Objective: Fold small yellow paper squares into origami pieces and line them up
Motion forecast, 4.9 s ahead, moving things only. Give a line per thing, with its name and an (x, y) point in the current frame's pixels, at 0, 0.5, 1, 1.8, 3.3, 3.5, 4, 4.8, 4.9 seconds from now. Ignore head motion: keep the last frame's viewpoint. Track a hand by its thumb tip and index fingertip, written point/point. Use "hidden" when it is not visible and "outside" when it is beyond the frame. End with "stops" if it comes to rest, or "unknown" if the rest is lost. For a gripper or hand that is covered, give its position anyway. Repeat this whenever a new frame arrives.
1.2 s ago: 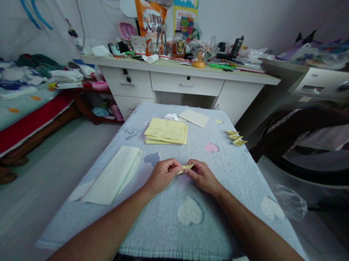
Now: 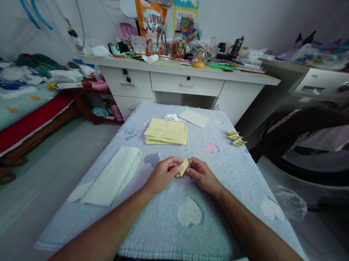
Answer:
left hand: (182, 167)/(183, 164) (183, 169)/(183, 166) (182, 168)/(185, 168) (183, 171)/(183, 172) (181, 166)/(181, 165) (179, 163)/(179, 163) (180, 165)/(179, 161) (181, 168)/(183, 167) (181, 167)/(183, 163)
right hand: (184, 169)/(186, 170) (186, 168)/(187, 171) (184, 170)/(187, 172) (185, 171)/(192, 169) (187, 176)/(184, 168) (184, 180)/(187, 167) (187, 170)/(188, 163) stops

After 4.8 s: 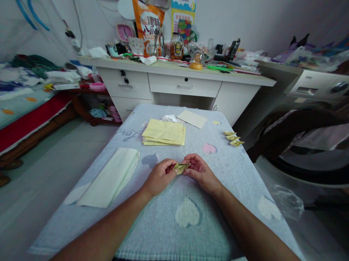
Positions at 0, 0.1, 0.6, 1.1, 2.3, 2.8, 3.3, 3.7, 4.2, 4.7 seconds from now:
yellow origami piece with black markings: (181, 168) (181, 167) (181, 167) (182, 167) (180, 166) (181, 166) (180, 167) (181, 167) (182, 170) (183, 175)
left hand: (179, 169)/(181, 168) (179, 168)/(181, 164) (181, 170)/(187, 165) (179, 170)/(182, 157) (180, 170)/(180, 175) (177, 169)/(177, 175) (178, 170)/(177, 176) (180, 170)/(179, 176) (183, 175)/(174, 177) (180, 170)/(183, 166)
right hand: (186, 171)/(187, 161) (185, 171)/(187, 162) (184, 170)/(185, 168) (183, 170)/(185, 168) (185, 169)/(184, 166) (184, 171)/(183, 169) (184, 171)/(182, 169) (185, 170)/(182, 170) (186, 171)/(184, 174) (185, 170)/(184, 174)

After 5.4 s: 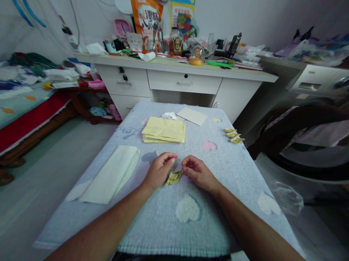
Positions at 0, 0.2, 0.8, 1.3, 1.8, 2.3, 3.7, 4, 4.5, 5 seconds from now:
yellow origami piece with black markings: (174, 178) (176, 177) (175, 176) (226, 140) (240, 148) (239, 146) (242, 146) stops
yellow paper square with black handwriting: (164, 128) (164, 128) (164, 128) (164, 128) (164, 128) (164, 128) (162, 128) (163, 126) (163, 126) (175, 148)
left hand: (175, 160)/(178, 158) (173, 158)/(175, 156) (172, 158)/(174, 155) (172, 158)/(174, 156) (172, 160)/(173, 158) (172, 161)/(173, 158) (167, 155)/(168, 153) (167, 156)/(169, 155) (168, 157)/(166, 148) (170, 161)/(174, 160)
right hand: (182, 169)/(183, 167) (184, 173)/(182, 168) (189, 176)/(186, 178) (236, 144)/(234, 144) (251, 149)/(247, 149) (250, 148)/(246, 148) (174, 141)/(175, 132) (176, 137)/(175, 139) (184, 137)/(183, 138) (183, 173)/(181, 158)

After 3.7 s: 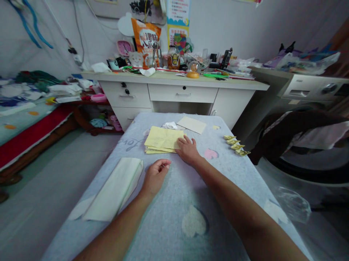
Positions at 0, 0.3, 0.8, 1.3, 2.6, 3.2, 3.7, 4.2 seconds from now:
yellow paper square with black handwriting: (164, 138) (165, 136) (165, 137) (178, 159) (187, 163) (181, 168) (182, 169) (185, 170)
left hand: (169, 166)/(171, 163) (170, 166)/(171, 165) (171, 167)/(168, 158) (173, 171)/(177, 170) (173, 170)/(173, 168) (172, 168)/(168, 160) (168, 166)/(167, 156) (177, 175)/(177, 172)
right hand: (176, 150)/(176, 141) (178, 146)/(177, 148) (185, 146)/(184, 148) (187, 183)/(184, 168) (199, 168)/(197, 170) (203, 167)/(198, 154) (196, 173)/(191, 174) (197, 172)/(192, 169)

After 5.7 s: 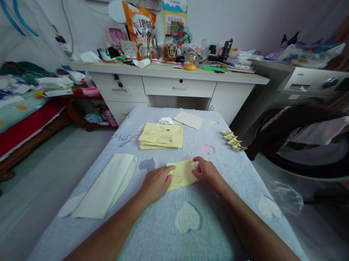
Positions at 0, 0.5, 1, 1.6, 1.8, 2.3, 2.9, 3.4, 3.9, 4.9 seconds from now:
yellow paper square with black handwriting: (182, 174) (182, 171) (184, 171) (185, 174) (184, 172) (181, 166) stops
left hand: (171, 175)/(176, 167) (171, 174)/(172, 157) (169, 173)/(170, 175) (164, 177)/(174, 180) (165, 177)/(174, 177) (174, 178)/(176, 179) (171, 173)/(170, 157) (170, 173)/(175, 171) (171, 170)/(174, 169) (172, 171)/(175, 166)
right hand: (195, 171)/(192, 162) (194, 169)/(192, 160) (196, 168)/(199, 164) (197, 171)/(198, 169) (196, 172)/(198, 170) (196, 172)/(192, 174) (193, 168)/(194, 157) (196, 170)/(197, 167) (195, 171)/(197, 170) (195, 168)/(193, 167)

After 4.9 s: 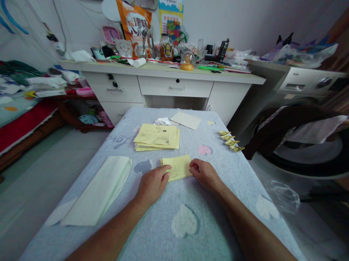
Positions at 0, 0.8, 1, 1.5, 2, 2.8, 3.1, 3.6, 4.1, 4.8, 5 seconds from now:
left hand: (168, 173)/(172, 168) (169, 172)/(172, 167) (168, 172)/(172, 166) (168, 172)/(172, 167) (169, 172)/(172, 167) (170, 175)/(182, 169) (174, 180)/(184, 176) (169, 183)/(176, 182) (174, 185)/(175, 185) (166, 190)/(167, 192) (163, 192)/(165, 192)
right hand: (192, 170)/(191, 169) (192, 169)/(190, 168) (192, 169)/(190, 168) (192, 169)/(190, 167) (192, 169)/(190, 166) (191, 168)/(187, 165) (191, 167)/(187, 167) (182, 171)/(187, 166) (177, 175)/(187, 167) (185, 175)/(188, 155) (191, 174)/(193, 151)

